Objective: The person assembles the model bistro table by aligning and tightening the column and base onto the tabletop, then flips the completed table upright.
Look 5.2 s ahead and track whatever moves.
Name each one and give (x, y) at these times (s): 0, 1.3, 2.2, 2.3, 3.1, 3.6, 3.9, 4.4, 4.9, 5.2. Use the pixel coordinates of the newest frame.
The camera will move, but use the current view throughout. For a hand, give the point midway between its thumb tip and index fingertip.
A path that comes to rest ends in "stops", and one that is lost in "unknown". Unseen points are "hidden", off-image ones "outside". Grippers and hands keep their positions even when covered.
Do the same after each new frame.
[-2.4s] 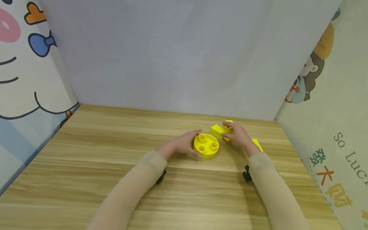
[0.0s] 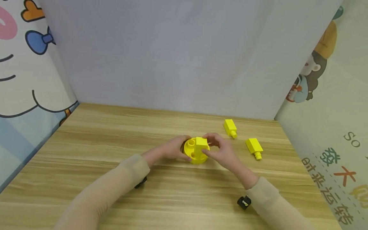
yellow square leg with threaded tip: (200, 146) (196, 151) (195, 151) (195, 150) (194, 149) (199, 148) (202, 150) (201, 151) (200, 154) (198, 155)
right hand: (199, 142) (195, 149) (192, 146) (192, 146) (190, 142) (194, 142) (195, 146) (197, 146) (197, 151) (195, 153)

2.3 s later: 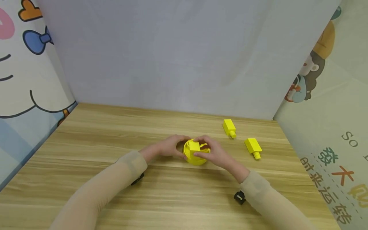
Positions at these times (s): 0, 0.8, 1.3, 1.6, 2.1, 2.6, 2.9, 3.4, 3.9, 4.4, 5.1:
yellow square leg with threaded tip: (194, 150) (193, 149) (198, 148) (201, 150) (200, 151) (199, 154) (197, 155) (197, 155) (196, 155) (196, 155) (195, 159)
right hand: (191, 146) (190, 142) (194, 142) (194, 146) (196, 146) (196, 151) (194, 153) (195, 150) (192, 150) (193, 150) (192, 154)

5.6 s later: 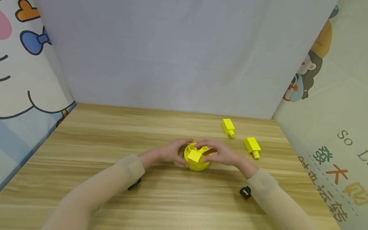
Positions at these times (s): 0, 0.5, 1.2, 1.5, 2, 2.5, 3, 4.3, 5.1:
round yellow tabletop with three sockets: (197, 158) (197, 157) (199, 157) (197, 156) (191, 155) (184, 153) stops
yellow square leg with threaded tip: (195, 158) (195, 158) (195, 157) (192, 156) (182, 151) (174, 145) stops
yellow square leg with threaded tip: (252, 147) (252, 147) (252, 147) (250, 147) (248, 145) (235, 138) (209, 140) (187, 145) (191, 146)
left hand: (189, 150) (193, 148) (195, 154) (192, 153) (182, 147) (173, 140) stops
right hand: (196, 152) (216, 140) (240, 134) (240, 137) (241, 136) (228, 128) (205, 133) (183, 141) (185, 142)

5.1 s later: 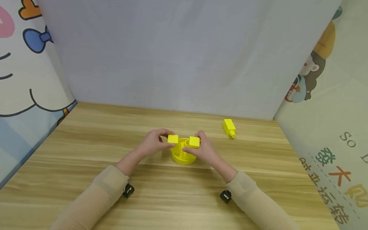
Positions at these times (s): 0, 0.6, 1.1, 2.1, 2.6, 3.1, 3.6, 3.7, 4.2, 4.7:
right hand: (186, 142) (190, 138) (192, 143) (192, 148) (187, 148) (189, 146) (185, 145) (185, 144) (184, 141) (186, 140)

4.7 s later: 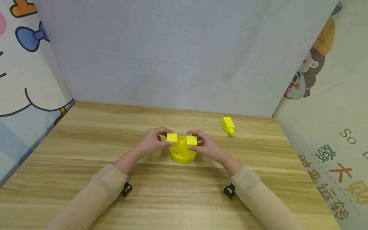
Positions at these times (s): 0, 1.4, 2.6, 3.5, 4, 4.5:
left hand: (172, 137) (172, 137) (172, 137) (171, 137) (171, 135) (177, 147)
right hand: (185, 138) (187, 146) (185, 150) (195, 140) (214, 122) (220, 120)

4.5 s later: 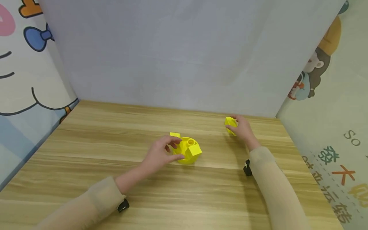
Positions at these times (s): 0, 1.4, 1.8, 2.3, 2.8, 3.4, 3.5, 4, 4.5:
yellow square leg with threaded tip: (176, 137) (176, 136) (179, 135) (181, 133) (184, 132) stops
yellow square leg with threaded tip: (194, 151) (190, 152) (186, 154) (180, 152) (179, 149) stops
yellow square leg with threaded tip: (231, 125) (232, 121) (234, 117) (232, 119) (221, 128) (202, 138) (201, 139) (198, 143) (200, 143)
right hand: (224, 120) (230, 118) (232, 114) (229, 112) (218, 124) (201, 135) (200, 137) (196, 139) (195, 139)

